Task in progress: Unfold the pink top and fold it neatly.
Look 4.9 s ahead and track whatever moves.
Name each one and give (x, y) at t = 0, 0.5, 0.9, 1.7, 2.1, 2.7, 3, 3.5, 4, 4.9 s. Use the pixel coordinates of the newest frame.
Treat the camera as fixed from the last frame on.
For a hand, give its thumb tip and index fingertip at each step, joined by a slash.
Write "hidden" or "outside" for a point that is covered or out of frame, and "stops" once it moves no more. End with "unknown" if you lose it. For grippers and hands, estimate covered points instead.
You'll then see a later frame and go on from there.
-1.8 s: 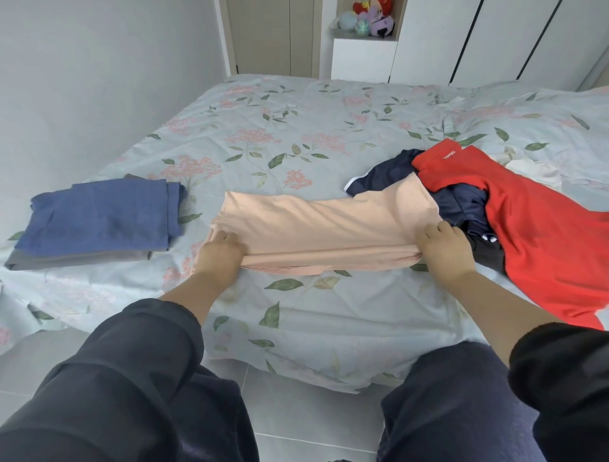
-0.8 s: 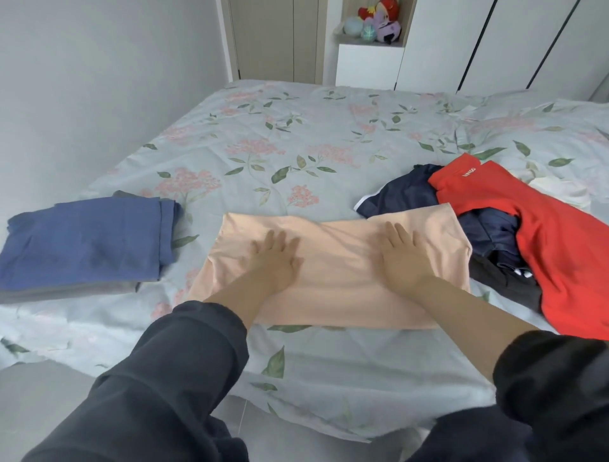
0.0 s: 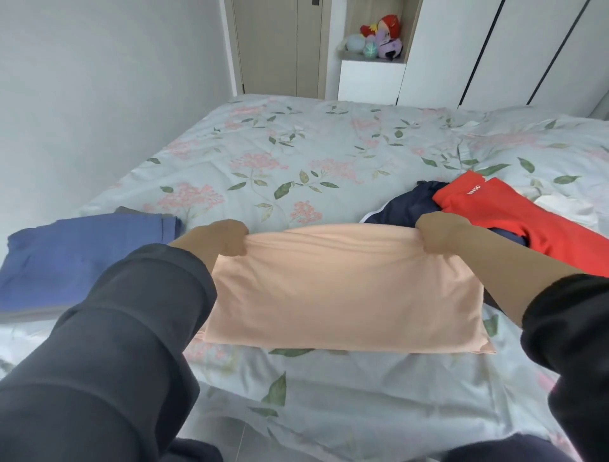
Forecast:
pink top: (344, 291) (346, 298) (342, 299) (316, 327) (326, 330) (336, 324) (337, 326) (364, 330) (356, 317) (306, 323)
left hand: (243, 249)/(240, 244) (270, 274)/(274, 235) (263, 282)/(268, 259) (209, 336)/(230, 313) (278, 299)/(283, 285) (304, 321)/(296, 289) (305, 322)/(295, 289) (261, 318)/(269, 304) (185, 289)/(176, 294) (263, 303)/(264, 276)
right hand: (423, 243)/(425, 239) (414, 257)/(408, 251) (412, 286)/(413, 270) (415, 359)/(388, 337) (407, 325)/(410, 348) (463, 307)/(466, 315) (469, 294)/(468, 312) (303, 310)/(311, 282) (292, 313)/(300, 285) (331, 298)/(337, 275)

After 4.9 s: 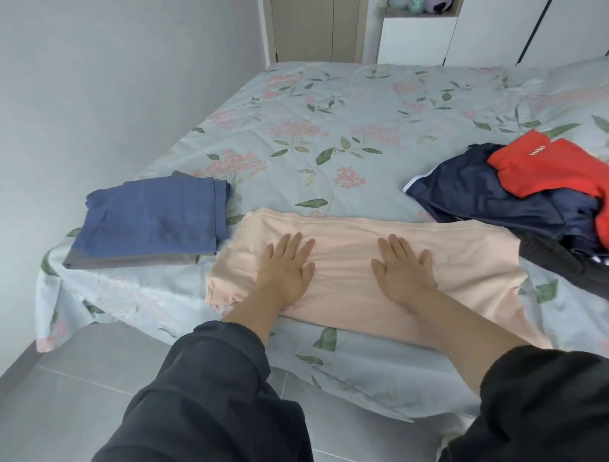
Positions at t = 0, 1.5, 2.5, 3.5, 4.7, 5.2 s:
pink top: (357, 276) (357, 276) (391, 280) (397, 281) (413, 285) (449, 288)
left hand: (310, 260)/(310, 237) (418, 298)/(417, 269) (221, 301)/(220, 294) (240, 265)/(238, 272) (371, 284)/(366, 256) (407, 295)/(396, 261)
right hand: (377, 258)/(382, 237) (479, 316)/(484, 287) (334, 288)/(339, 262) (340, 291)/(346, 259) (430, 273)/(434, 259) (512, 298)/(523, 287)

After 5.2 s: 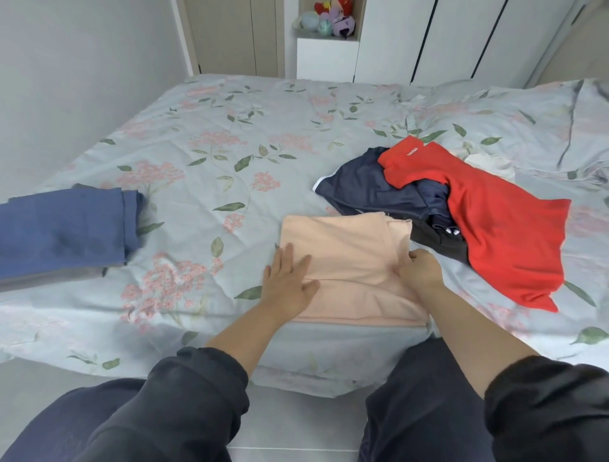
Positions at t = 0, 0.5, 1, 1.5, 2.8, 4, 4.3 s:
pink top: (350, 269) (344, 268) (304, 261) (303, 246) (285, 284) (285, 264) (287, 271)
left hand: (315, 279)/(306, 251) (298, 278)/(298, 268) (240, 262)/(247, 264) (247, 299)/(234, 293) (239, 305)/(213, 312) (248, 276)/(247, 251) (251, 275)/(247, 259)
right hand: (397, 269)/(406, 260) (379, 266)/(383, 263) (351, 246)/(361, 237) (273, 275)/(270, 265) (256, 249)/(257, 261) (253, 209)/(258, 213) (259, 216)/(265, 209)

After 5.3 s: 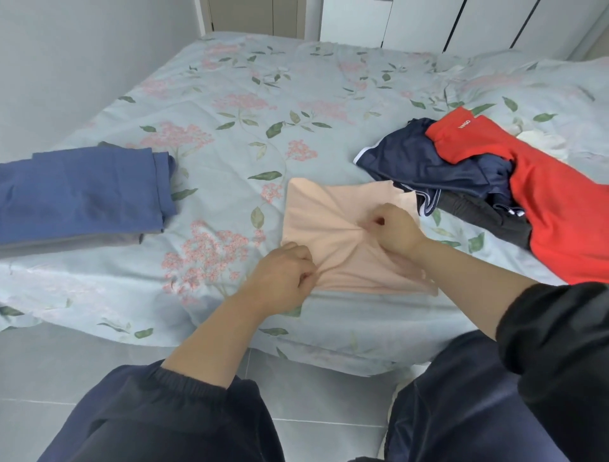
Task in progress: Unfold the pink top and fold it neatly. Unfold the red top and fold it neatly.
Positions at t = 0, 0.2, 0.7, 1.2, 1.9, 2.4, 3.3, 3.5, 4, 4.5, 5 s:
pink top: (350, 240) (356, 238) (364, 240) (355, 233) (355, 233) (351, 230) (244, 182) (135, 77) (115, 196) stops
left hand: (314, 272)/(300, 283) (315, 241)/(310, 254) (347, 253)/(343, 221) (343, 254)/(339, 224) (342, 293)/(348, 257) (296, 271)/(337, 252) (103, 71)/(123, 79) outside (58, 253)/(60, 218) (188, 195)/(181, 154) (391, 191)/(398, 150)
right hand: (370, 225)/(378, 233) (396, 197)/(394, 198) (390, 186)/(395, 194) (374, 238)/(370, 217) (366, 293)/(357, 258) (389, 284)/(367, 248) (294, 74)/(271, 82) outside (154, 244)/(137, 209) (230, 195)/(226, 157) (425, 197)/(434, 159)

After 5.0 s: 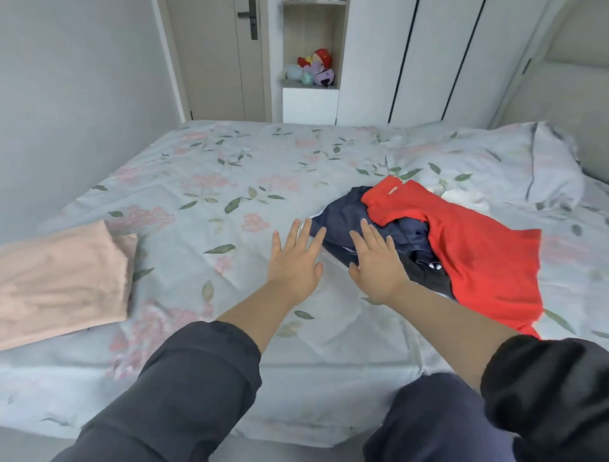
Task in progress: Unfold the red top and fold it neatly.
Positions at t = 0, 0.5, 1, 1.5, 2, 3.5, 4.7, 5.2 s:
red polo shirt: (471, 248) (471, 248) (514, 238) (346, 200) (282, 243) (318, 346) (328, 379) (324, 375)
left hand: (320, 259)/(321, 224) (381, 269)/(377, 234) (372, 255)/(369, 220) (331, 163)/(300, 120) (269, 185)/(267, 171) (243, 318)/(225, 290) (235, 319)/(241, 308) (239, 306)/(248, 313)
right hand: (351, 261)/(354, 228) (441, 261)/(464, 244) (472, 213)/(479, 208) (345, 71)/(328, 70) (343, 160)/(336, 161) (304, 301)/(306, 296) (298, 316)/(318, 327) (298, 298)/(299, 296)

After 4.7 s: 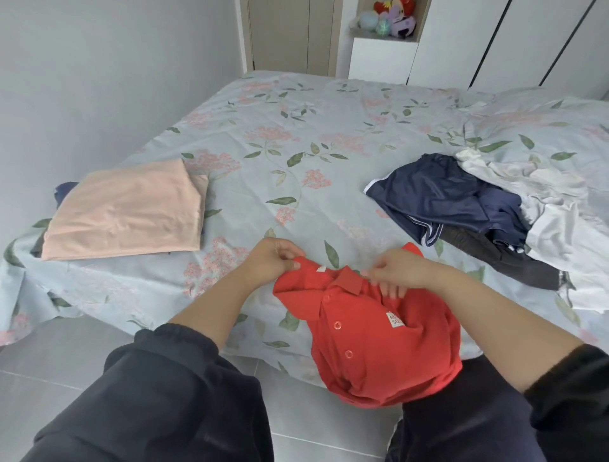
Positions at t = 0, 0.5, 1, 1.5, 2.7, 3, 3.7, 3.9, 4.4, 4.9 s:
red polo shirt: (381, 338) (376, 334) (386, 325) (385, 321) hidden hidden (337, 251) (345, 286) (353, 283) (360, 286)
left hand: (296, 266)/(303, 257) (302, 255)/(310, 263) (360, 259)/(366, 259) (350, 229)/(358, 229) unknown
right hand: (358, 275)/(376, 288) (359, 258)/(359, 256) (419, 233)/(412, 229) (448, 225)/(430, 237) unknown

